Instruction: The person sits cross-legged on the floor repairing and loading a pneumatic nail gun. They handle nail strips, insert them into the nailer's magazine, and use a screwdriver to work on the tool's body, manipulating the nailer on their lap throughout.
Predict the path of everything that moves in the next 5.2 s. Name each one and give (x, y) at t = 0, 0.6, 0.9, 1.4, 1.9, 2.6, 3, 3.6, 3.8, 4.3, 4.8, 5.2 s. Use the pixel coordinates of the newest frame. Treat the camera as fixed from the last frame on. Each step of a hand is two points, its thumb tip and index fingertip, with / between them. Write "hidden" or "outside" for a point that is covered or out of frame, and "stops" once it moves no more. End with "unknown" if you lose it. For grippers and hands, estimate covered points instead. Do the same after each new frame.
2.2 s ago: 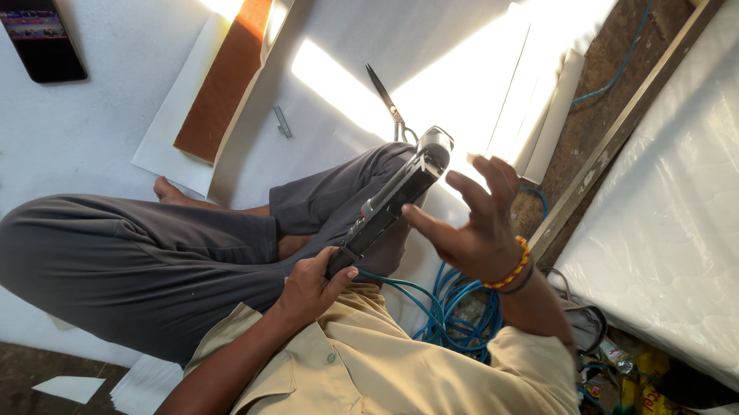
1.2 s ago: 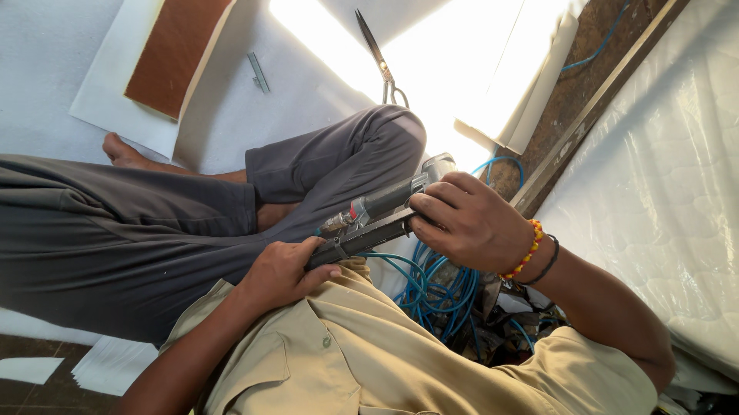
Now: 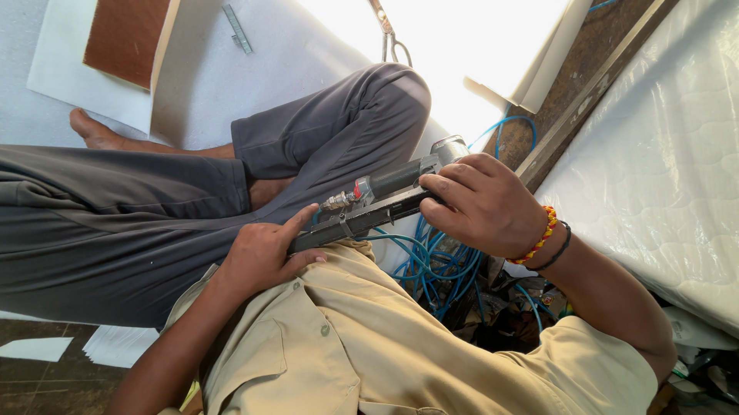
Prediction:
grey and black pneumatic nail gun: (381, 202) (382, 211) (383, 213) (379, 197) (334, 156) (224, 66) (227, 64) (237, 66) (231, 54) (234, 40) (232, 25) (259, 7)
left hand: (323, 260)/(311, 203) (313, 260)/(317, 219) (309, 259)/(311, 221) (309, 254)/(300, 230) (279, 236)/(273, 232) (200, 204)/(195, 200) (204, 204)/(199, 202) (213, 203)/(204, 204) (204, 198)/(195, 199) (201, 193)/(191, 206) (189, 184)/(183, 186) (186, 156)/(180, 163)
right hand: (431, 206)/(430, 204) (422, 231)/(425, 227) (417, 234)/(419, 230) (485, 165)/(504, 114) (421, 53)/(418, 51) (386, 132)/(405, 127) (449, 143)/(452, 138) (476, 179)/(474, 177) (472, 169)/(477, 163) (431, 154)/(438, 150) (368, 158)/(381, 135) (369, 158)/(381, 131)

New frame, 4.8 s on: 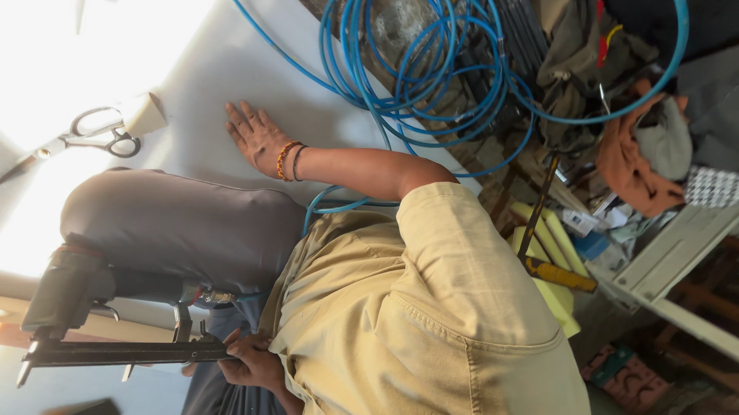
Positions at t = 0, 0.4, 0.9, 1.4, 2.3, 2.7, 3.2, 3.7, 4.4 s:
grey and black pneumatic nail gun: (98, 309) (70, 301) (91, 305) (138, 306) (187, 247) (197, 238) (209, 226) (205, 219) (198, 221)
long screwdriver with green handle and yellow shaft: hidden hidden hidden hidden (289, 48) (99, 277) (133, 314) (188, 325) (237, 321)
left hand: (228, 345)/(238, 334) (203, 348)/(217, 339) (219, 346)/(226, 337) (244, 339)/(250, 331) (273, 298)/(267, 304) (284, 284)/(275, 293) (293, 285)/(281, 291) (293, 278)/(280, 283) (289, 277)/(279, 281)
right hand: (252, 143)/(223, 117) (250, 142)/(218, 115) outside (412, 22)/(419, 13) (301, 65)/(289, 68) (152, 292)/(130, 294) (178, 307)/(155, 316) (180, 300)/(162, 316) (200, 288)/(183, 305)

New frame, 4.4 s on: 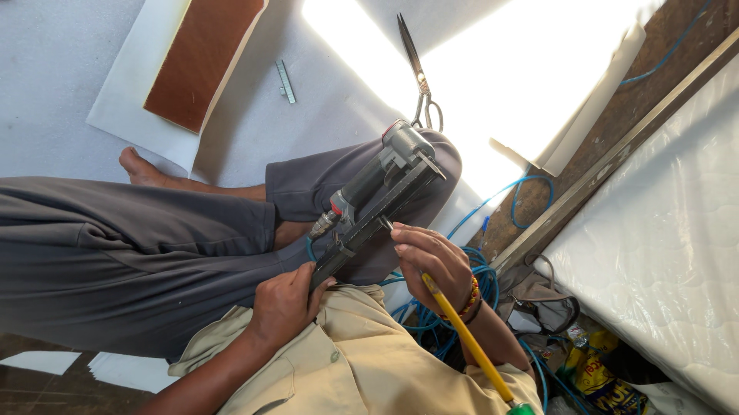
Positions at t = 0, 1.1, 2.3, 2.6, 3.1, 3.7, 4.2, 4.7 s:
grey and black pneumatic nail gun: (379, 196) (375, 203) (366, 205) (365, 204) (365, 204) (362, 199) (369, 199) (371, 200)
long screwdriver with green handle and yellow shaft: (468, 337) (481, 336) (554, 287) (557, 269) (555, 255) (523, 281) (522, 310) (460, 337)
left hand: (333, 283)/(314, 268) (325, 290)/(309, 273) (318, 293)/(302, 275) (318, 293)/(302, 277) (317, 293)/(301, 274) (317, 289)/(304, 279) (324, 289)/(308, 273) (325, 288)/(308, 272)
right hand: (401, 252)/(402, 250) (405, 253)/(410, 252) (406, 233)/(413, 226) (409, 231)/(421, 225) (404, 225)/(414, 219) (401, 225)/(394, 217) (405, 237)/(407, 233) (392, 251)/(400, 249)

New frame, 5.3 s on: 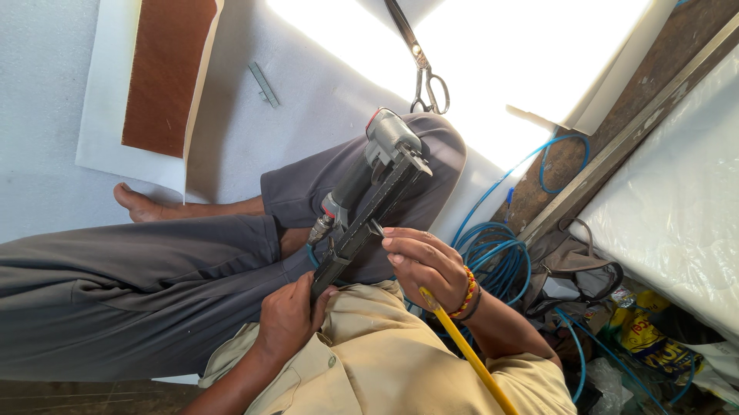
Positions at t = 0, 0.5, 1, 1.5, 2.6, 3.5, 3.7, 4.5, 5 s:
grey and black pneumatic nail gun: (369, 194) (366, 193) (362, 191) (355, 184) (341, 181) (336, 172) (335, 174) (346, 169) (345, 184)
long screwdriver with green handle and yellow shaft: (468, 352) (473, 349) (474, 340) (482, 321) (474, 300) (497, 207) (485, 232) (410, 320) (520, 339)
left hand: (334, 291)/(315, 276) (332, 291)/(314, 277) (333, 285)/(314, 275) (335, 279)/(318, 277) (325, 279)/(306, 288) (332, 261)/(312, 267) (332, 268)/(312, 274) (346, 274)/(328, 278) (308, 296)/(290, 285)
right hand: (390, 254)/(396, 257) (393, 260)/(402, 263) (387, 246)/(394, 250) (374, 225)/(381, 228) (354, 222)/(359, 225) (359, 186)/(363, 186) (356, 205)/(358, 198) (358, 223)/(358, 220) (400, 259)/(402, 243)

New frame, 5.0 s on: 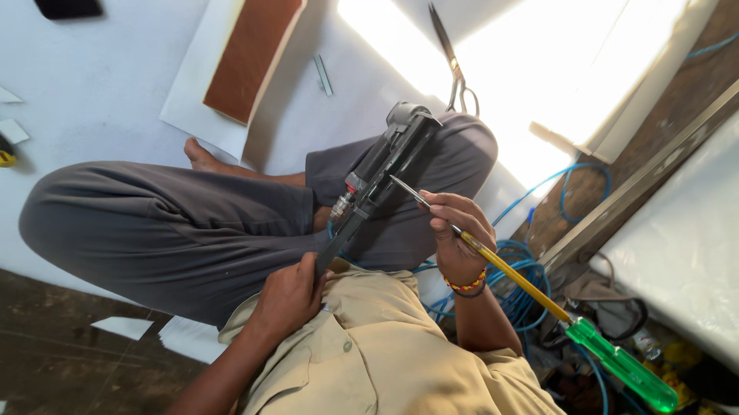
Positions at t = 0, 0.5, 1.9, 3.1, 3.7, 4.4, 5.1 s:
grey and black pneumatic nail gun: (379, 173) (371, 177) (367, 177) (367, 171) (365, 169) (364, 176) (361, 176)
long screwdriver with green handle and yellow shaft: (543, 300) (528, 299) (505, 291) (513, 223) (537, 210) (559, 189) (528, 209)
left hand: (331, 274)/(315, 263) (321, 281)/(308, 268) (321, 281)/(309, 269) (326, 272)/(312, 261) (323, 274)/(308, 264) (317, 282)/(307, 270) (318, 282)/(306, 270)
right hand: (430, 220)/(433, 207) (422, 231)/(429, 225) (400, 231)/(408, 206) (461, 210)/(427, 210) (500, 199)/(452, 208) (551, 188)/(483, 210) (491, 197)/(438, 208)

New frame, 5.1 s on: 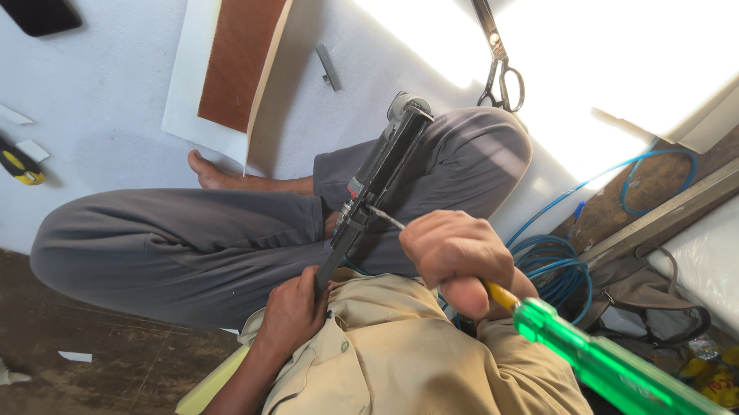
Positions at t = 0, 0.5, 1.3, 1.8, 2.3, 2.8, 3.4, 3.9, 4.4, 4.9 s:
grey and black pneumatic nail gun: (379, 173) (374, 162) (350, 195) (347, 190) (348, 167) (348, 147) (358, 162) (366, 175) (372, 172) (364, 166)
long screwdriver with green handle and yellow shaft: (537, 323) (485, 296) (364, 212) (373, 217) (398, 154) outside (400, 25) (436, 62) (444, 74) (420, 42)
left hand: (331, 287)/(320, 274) (342, 271)/(327, 264) (349, 274)/(334, 274) (340, 282)/(327, 279) (359, 262)/(334, 255) (355, 261)/(340, 258) (357, 244)/(321, 212) (366, 257)/(362, 239) (374, 266)/(365, 241) (360, 257)/(339, 216)
right hand: (487, 312)/(433, 284) (404, 282)/(395, 246) (285, 229)/(323, 221) (292, 241)/(327, 231) (329, 179)/(347, 180) outside (375, 43)/(370, 64) (391, 67)/(384, 93) (401, 71)/(391, 101) (385, 54)/(381, 79)

